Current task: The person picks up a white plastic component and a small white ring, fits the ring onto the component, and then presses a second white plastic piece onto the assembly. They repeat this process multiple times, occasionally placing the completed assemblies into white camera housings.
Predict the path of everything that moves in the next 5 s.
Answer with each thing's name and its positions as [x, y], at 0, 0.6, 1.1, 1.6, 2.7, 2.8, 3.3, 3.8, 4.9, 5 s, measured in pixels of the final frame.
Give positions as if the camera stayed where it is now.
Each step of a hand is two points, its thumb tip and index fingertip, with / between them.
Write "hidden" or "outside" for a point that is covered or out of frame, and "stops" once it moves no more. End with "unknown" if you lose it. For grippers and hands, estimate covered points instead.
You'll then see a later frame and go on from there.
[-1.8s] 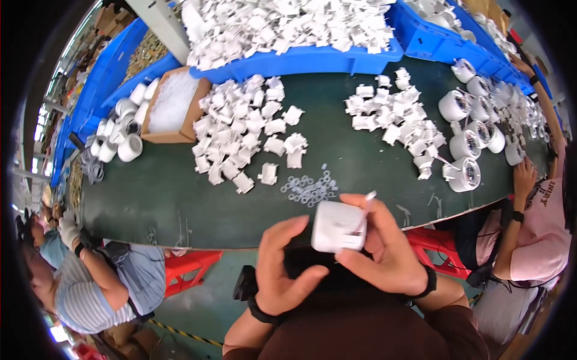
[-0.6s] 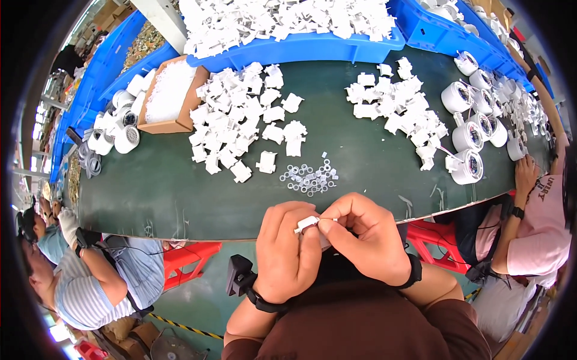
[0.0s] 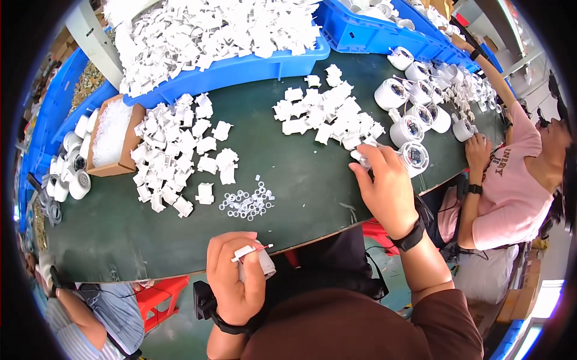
white cylindrical housing with wire: [260, 264] [287, 275] [246, 269] [246, 265] [259, 258] [259, 258] [261, 261] [256, 264] hidden hidden
white cylindrical housing with wire: [413, 158] [413, 158] [413, 158] [413, 158] [413, 158] [413, 158] [413, 158] [413, 158] [301, 232] [291, 233]
small white plastic cover piece: [361, 157] [292, 237] [276, 241] [241, 255] [259, 248] [259, 247] [256, 252] hidden hidden hidden
small translucent ring: hidden hidden hidden hidden [270, 189] [282, 192] [267, 246] [265, 245] hidden hidden
left hand: [253, 253]/[255, 247] [283, 259]/[291, 255] [239, 259]/[246, 248] [245, 261]/[238, 229] [267, 251]/[257, 238] [268, 251]/[259, 238] [268, 253]/[259, 240] [265, 250]/[258, 245] [298, 266]/[269, 221] [302, 263]/[267, 218]
right hand: [360, 164]/[366, 148] [308, 239]/[288, 221] [286, 253]/[274, 222] [259, 266]/[247, 238] [282, 192]/[280, 185] [291, 203]/[286, 196] [278, 248]/[265, 240] [273, 242]/[264, 236] [305, 257]/[309, 206] [296, 259]/[298, 210]

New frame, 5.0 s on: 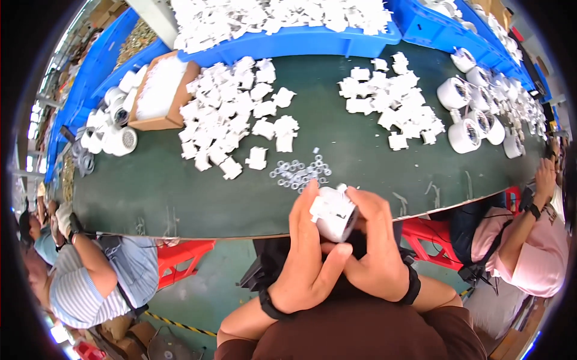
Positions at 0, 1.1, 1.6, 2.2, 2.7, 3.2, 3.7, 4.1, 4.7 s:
white cylindrical housing with wire: [334, 214] [303, 237] [309, 245] [278, 238] [283, 236] [287, 242] [287, 234] [295, 234] [295, 235]
small white plastic cover piece: [398, 141] [398, 141] [369, 180] [331, 225] [303, 222] [298, 227] [305, 220] [314, 220] hidden
small translucent ring: hidden hidden hidden hidden hidden hidden [325, 173] [325, 218] [310, 215]
left hand: [345, 246]/[319, 193] [307, 226]/[306, 217] [309, 230]/[313, 226] [289, 222]/[291, 210] [289, 231]/[293, 199] [303, 234]/[300, 208] [309, 221]/[298, 207] [314, 226]/[306, 212] [311, 228]/[309, 211]
right hand: [337, 242]/[353, 191] [326, 241]/[320, 224] [377, 186]/[373, 167] [334, 240]/[321, 204] [305, 238]/[301, 208] [308, 240]/[305, 217] [336, 175]/[337, 170] [334, 223]/[332, 215] [316, 221]/[315, 214]

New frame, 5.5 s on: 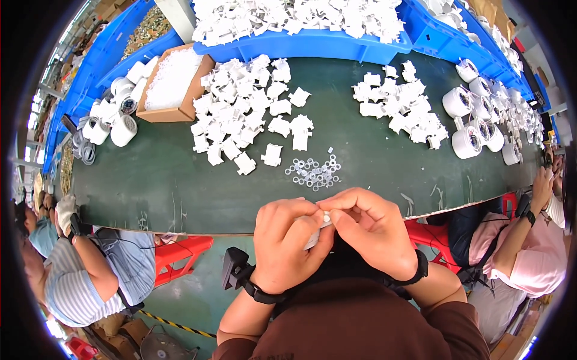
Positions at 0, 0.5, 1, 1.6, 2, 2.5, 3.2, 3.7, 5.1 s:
white cylindrical housing with wire: [313, 236] [162, 172] [127, 144] [127, 144] hidden hidden hidden hidden hidden
white cylindrical housing with wire: [466, 142] [466, 142] [404, 198] [313, 230] [324, 227] [319, 231] [317, 231] [297, 230] [310, 229]
small white plastic cover piece: hidden hidden hidden hidden hidden hidden [401, 151] [384, 185] [312, 220]
left hand: [322, 225]/[319, 219] [180, 194]/[146, 174] [314, 237]/[312, 203] [318, 229]/[314, 200] [321, 223]/[325, 209] [314, 222]/[320, 215] [317, 218]/[318, 212] [291, 215]/[293, 209] [309, 230]/[309, 201]
right hand: [334, 215]/[323, 208] [457, 147]/[475, 133] [392, 219]/[420, 178] [340, 233]/[335, 216] [335, 221]/[335, 215] [423, 158]/[424, 147] [414, 172]/[415, 160] [394, 194]/[383, 175] [312, 235]/[316, 207]

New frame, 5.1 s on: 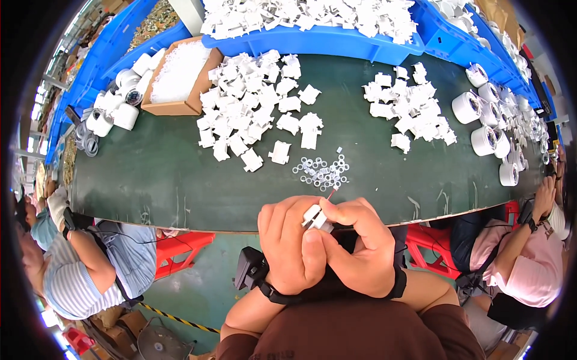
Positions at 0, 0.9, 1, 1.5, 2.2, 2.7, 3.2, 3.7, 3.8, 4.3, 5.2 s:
white cylindrical housing with wire: [317, 230] [302, 233] [303, 233] [319, 225] [321, 233] [316, 236] [197, 194] hidden hidden hidden hidden
white cylindrical housing with wire: [484, 140] [484, 140] [484, 140] [484, 140] [484, 140] [484, 140] [484, 140] [464, 162] [430, 186] [321, 230] [321, 236]
small white plastic cover piece: [319, 220] [313, 217] [315, 216] [331, 209] [330, 222] hidden hidden hidden hidden hidden hidden
small translucent ring: [339, 149] [339, 149] [339, 149] [338, 149] [337, 217] [334, 216] hidden hidden hidden hidden hidden
left hand: [316, 231]/[316, 202] [313, 222]/[312, 206] [314, 221]/[314, 204] [328, 217]/[330, 197] [326, 228]/[328, 212] [326, 223]/[326, 217] [207, 209]/[202, 189] [286, 226]/[284, 205] [317, 236]/[322, 210] [330, 229]/[327, 201] [328, 221]/[326, 213]
right hand: [318, 236]/[323, 207] [337, 218]/[333, 212] [343, 216]/[337, 210] [343, 148]/[344, 143] [344, 224]/[336, 212] [343, 216]/[334, 207] [425, 168]/[434, 157] [452, 173]/[472, 152] [419, 205]/[443, 167] [350, 237]/[344, 202] [393, 173]/[392, 161]

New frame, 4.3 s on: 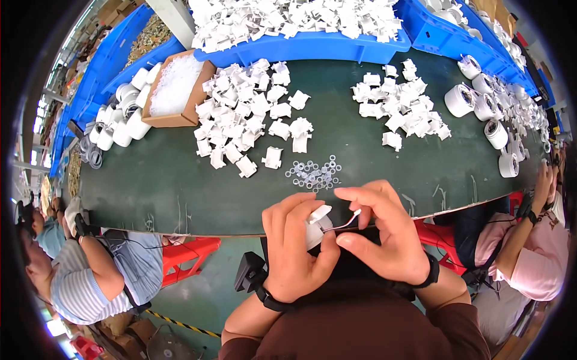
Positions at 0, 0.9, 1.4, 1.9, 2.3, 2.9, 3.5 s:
white cylindrical housing with wire: [316, 230] [316, 236] [335, 251] [318, 263] [306, 233] [311, 234] [305, 230]
small white plastic cover piece: [392, 140] [392, 140] [363, 196] [345, 235] [329, 222] [316, 219] [314, 221]
left hand: [325, 230]/[319, 202] [322, 222]/[320, 214] [335, 232]/[342, 229] [327, 245]/[333, 241] [309, 215]/[311, 203] [313, 230]/[314, 200] [314, 225]/[314, 205]
right hand: [345, 237]/[336, 202] [386, 171]/[384, 159] [366, 199]/[357, 184] [357, 240]/[335, 229] [335, 236]/[324, 206] [318, 234]/[320, 206] [359, 184]/[354, 171]

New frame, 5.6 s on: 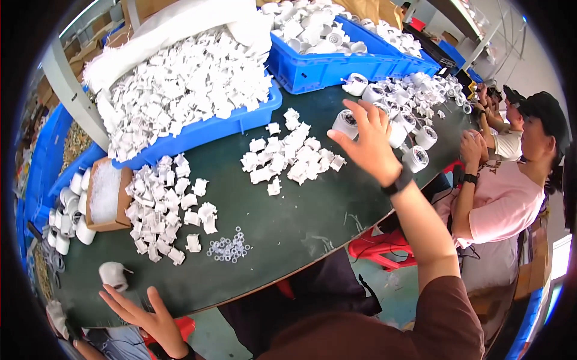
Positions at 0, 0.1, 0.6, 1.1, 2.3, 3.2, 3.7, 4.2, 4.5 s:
white cylindrical housing with wire: [113, 275] [94, 259] hidden hidden hidden hidden hidden hidden hidden
white cylindrical housing with wire: [346, 124] [354, 124] [280, 247] [220, 287] [246, 295] [254, 305] [253, 305] [228, 293] [229, 293]
small white plastic cover piece: [274, 187] [274, 187] [274, 187] [274, 187] [274, 187] [259, 238] [250, 270] [239, 281] [241, 281]
left hand: [147, 289]/[114, 281] [158, 284]/[119, 276] [232, 306]/[202, 273] [232, 296]/[201, 278] [246, 289]/[241, 280] [240, 298]/[249, 294] [241, 298]/[244, 289] [227, 286]/[221, 263] [228, 288]/[222, 264]
right hand: [329, 144]/[339, 118] [342, 137]/[358, 109] [280, 263]/[272, 235] [234, 298]/[219, 272] [256, 283]/[248, 281] [254, 283]/[233, 277] [257, 278]/[239, 256] [249, 293]/[231, 268] [251, 292]/[233, 270]

